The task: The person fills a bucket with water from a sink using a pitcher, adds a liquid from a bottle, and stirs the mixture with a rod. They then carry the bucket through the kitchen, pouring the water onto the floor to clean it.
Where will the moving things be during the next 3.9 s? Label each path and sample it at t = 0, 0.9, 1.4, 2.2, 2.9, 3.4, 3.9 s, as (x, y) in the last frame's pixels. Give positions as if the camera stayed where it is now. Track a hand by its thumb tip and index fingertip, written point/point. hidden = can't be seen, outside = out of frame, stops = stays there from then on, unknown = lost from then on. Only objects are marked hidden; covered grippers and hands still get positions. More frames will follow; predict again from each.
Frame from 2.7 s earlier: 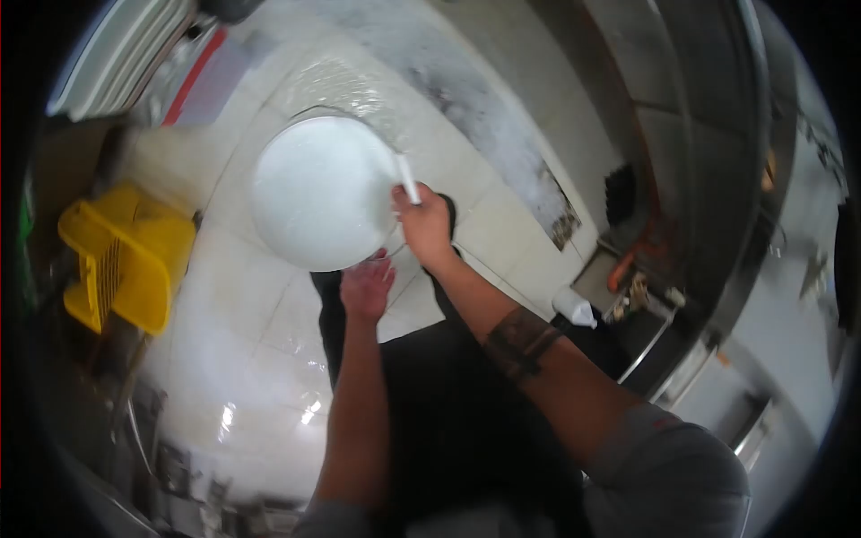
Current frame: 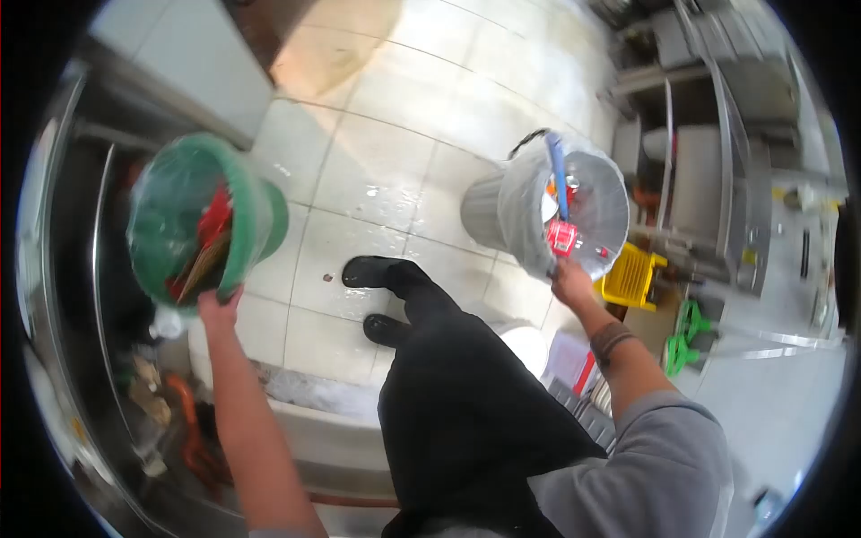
green trash bin with liner: (204, 219) (368, 198) (516, 250) (517, 242) stops
gray trash bin with liner: (554, 208) (609, 235) stops
white plastic jug: (167, 323) (167, 323) (167, 323) (167, 323) (167, 323) (182, 334) (110, 355)
yellowish jug with yellow cap: hidden (193, 240) (193, 240) (193, 240) (193, 240) (193, 240) (239, 339)
left hand: (211, 278)/(220, 272) (390, 284)/(355, 271) (477, 325)/(450, 297) (184, 350)/(177, 346) (169, 326)/(173, 328) (167, 343)/(166, 338) (106, 380)/(107, 377)
right hand: (557, 276)/(561, 268) (437, 238)/(463, 226) (540, 316)/(537, 317) (321, 279)/(333, 276) (163, 271)/(168, 264) (209, 296)/(222, 295) (215, 356)/(224, 354)

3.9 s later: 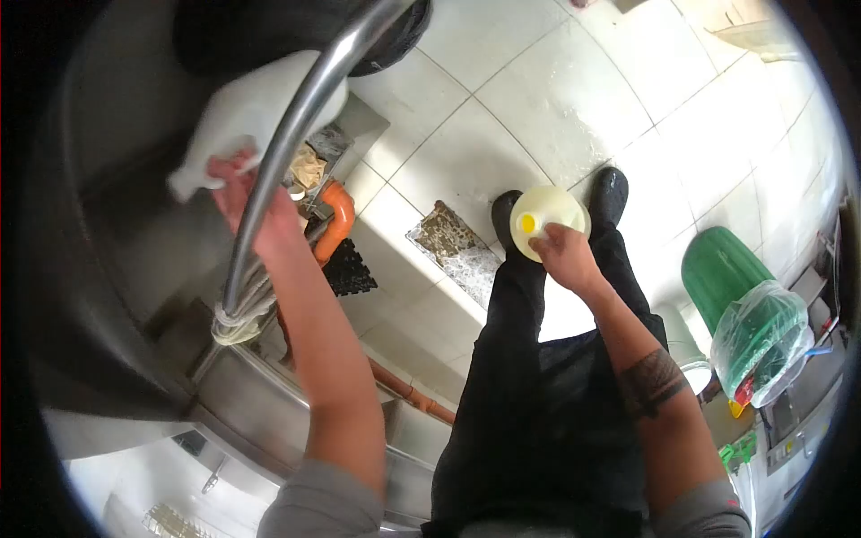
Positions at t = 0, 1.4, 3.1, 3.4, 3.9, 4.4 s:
yellowish jug with yellow cap: (549, 222) (256, 143) stops
left hand: (223, 168)/(226, 161) (467, 243)/(454, 233) (407, 122)/(392, 107) (461, 279)/(460, 265) (511, 431)/(506, 429) (534, 418)/(531, 414)
right hand: (539, 240)/(547, 242) (321, 183)/(323, 148) (609, 339)/(606, 337) (662, 372)/(666, 368) (678, 375)/(683, 366) (683, 419)/(678, 426)

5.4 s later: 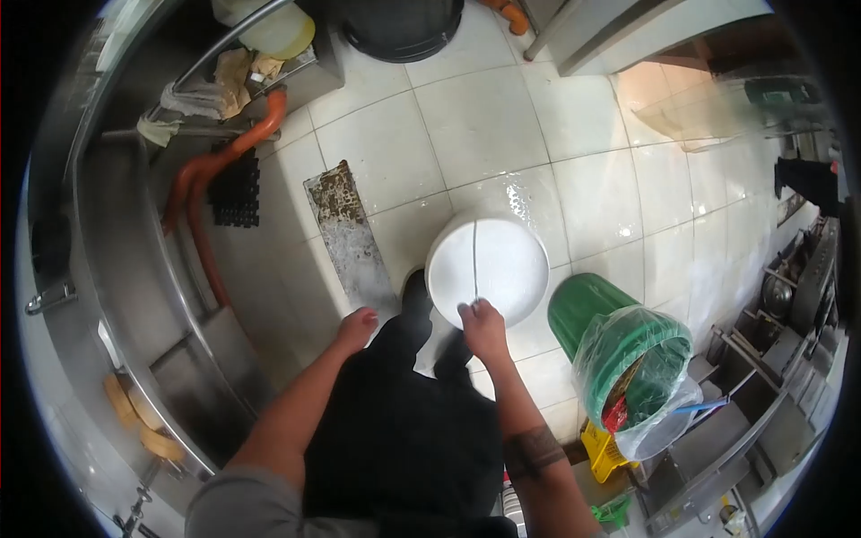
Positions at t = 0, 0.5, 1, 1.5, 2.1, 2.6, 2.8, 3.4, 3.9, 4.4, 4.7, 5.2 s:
white plastic bucket: (487, 272) (472, 239) (481, 282) (481, 293) (419, 237) (428, 260) (441, 294) (460, 357) (512, 302) (593, 230) (624, 246) (624, 250)
left hand: (377, 321)/(375, 314) (464, 354)/(463, 349) (457, 372)/(464, 362) (428, 371)/(439, 347) (409, 327)/(418, 318) (404, 359)/(413, 354) (412, 371)/(421, 363) (411, 393)/(422, 382) (379, 406)/(393, 405) (361, 473)/(360, 467) (381, 461)/(371, 441) (366, 371)/(380, 330)
right hand: (468, 305)/(474, 314) (462, 269)/(474, 274) (455, 353)/(466, 353) (381, 394)/(399, 390) (354, 328)/(369, 321) (390, 394)/(401, 391) (400, 414)/(412, 416) (466, 481)/(476, 479) (563, 373)/(560, 375) (659, 260)/(653, 261) (695, 286)/(691, 292) (693, 275)/(687, 279)

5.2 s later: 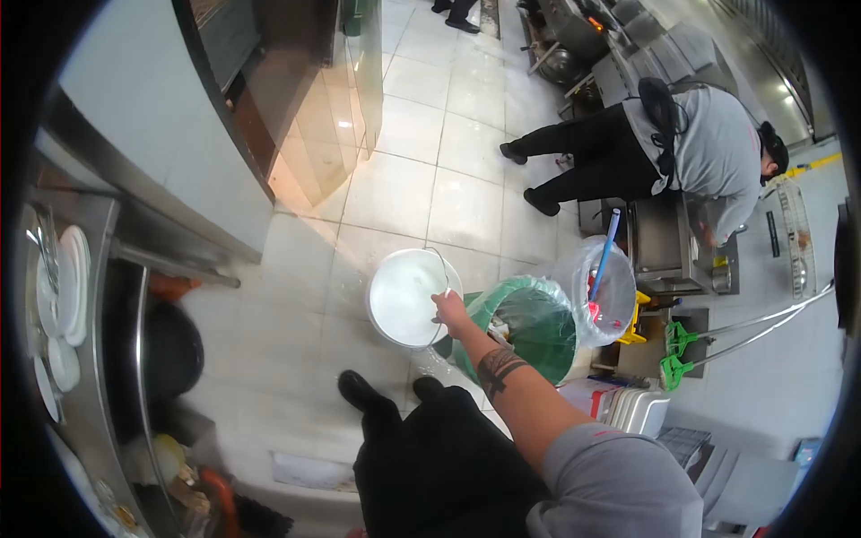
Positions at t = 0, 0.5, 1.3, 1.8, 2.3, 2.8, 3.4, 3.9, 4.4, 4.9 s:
white plastic bucket: (414, 297) (416, 285) (428, 210) (449, 116) (466, 107) (471, 97) (459, 68) (461, 29) (467, 1) outside
left hand: outside/(362, 526) (272, 472)/(275, 467) (232, 343)/(236, 347) (231, 231)/(234, 245) (371, 89)/(365, 93) (436, 41)/(435, 44) (409, 13)/(406, 18) (395, 10)/(391, 16) (394, 16)/(391, 22) outside
right hand: (433, 294)/(436, 297) (422, 275)/(419, 291) (446, 201)/(448, 207) (467, 110)/(466, 111) (478, 121)/(476, 126) (478, 99)/(479, 100) (470, 70)/(473, 71) (472, 28)/(474, 28) outside/(468, 4) outside

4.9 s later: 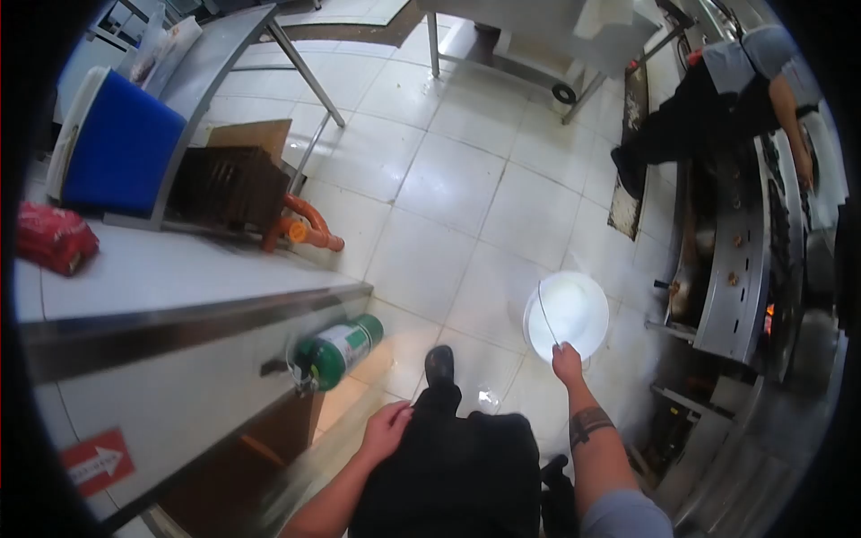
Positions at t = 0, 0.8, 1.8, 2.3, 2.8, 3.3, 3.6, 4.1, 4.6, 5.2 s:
white plastic bucket: (566, 316) (565, 282) (436, 77) (319, 24) (269, 16) (260, 19) (258, 12) outside outside (212, 41)
left hand: (407, 412)/(408, 405) (334, 142)/(335, 139) outside outside outside (254, 5)/(253, 6) (256, 0)/(253, 3) (284, 18)/(290, 16) (269, 26)/(275, 23) (225, 54)/(229, 53)
right hand: (555, 345)/(559, 352) (590, 297)/(591, 302) (447, 77)/(455, 84) (321, 26)/(326, 29) (271, 17)/(275, 18) (269, 21)/(273, 20) (261, 7)/(267, 8) outside outside (198, 29)/(200, 29)

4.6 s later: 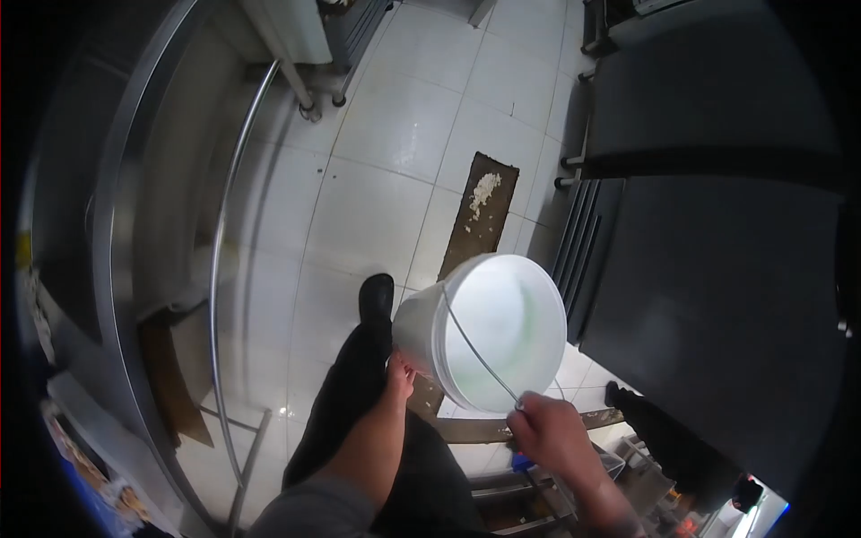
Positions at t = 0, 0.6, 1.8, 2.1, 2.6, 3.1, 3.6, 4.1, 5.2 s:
white plastic bucket: (484, 332) (409, 152) (510, 39) (530, 43) (547, 72) (512, 99) (416, 59) (380, 185) (369, 533)
left hand: (398, 344)/(409, 348) (340, 232)/(352, 234) (458, 51)/(457, 63) (485, 44)/(482, 56) (516, 56)/(509, 70) (499, 140)/(506, 158) (453, 91)/(473, 90) (386, 240)/(404, 250) (437, 506)/(433, 493)
right hand: (514, 414)/(527, 417) (432, 112)/(435, 118) (536, 17)/(536, 23) (560, 31)/(560, 38) (584, 81)/(584, 88) (513, 66)/(515, 68) (405, 58)/(405, 60) (374, 174)/(376, 167) outside

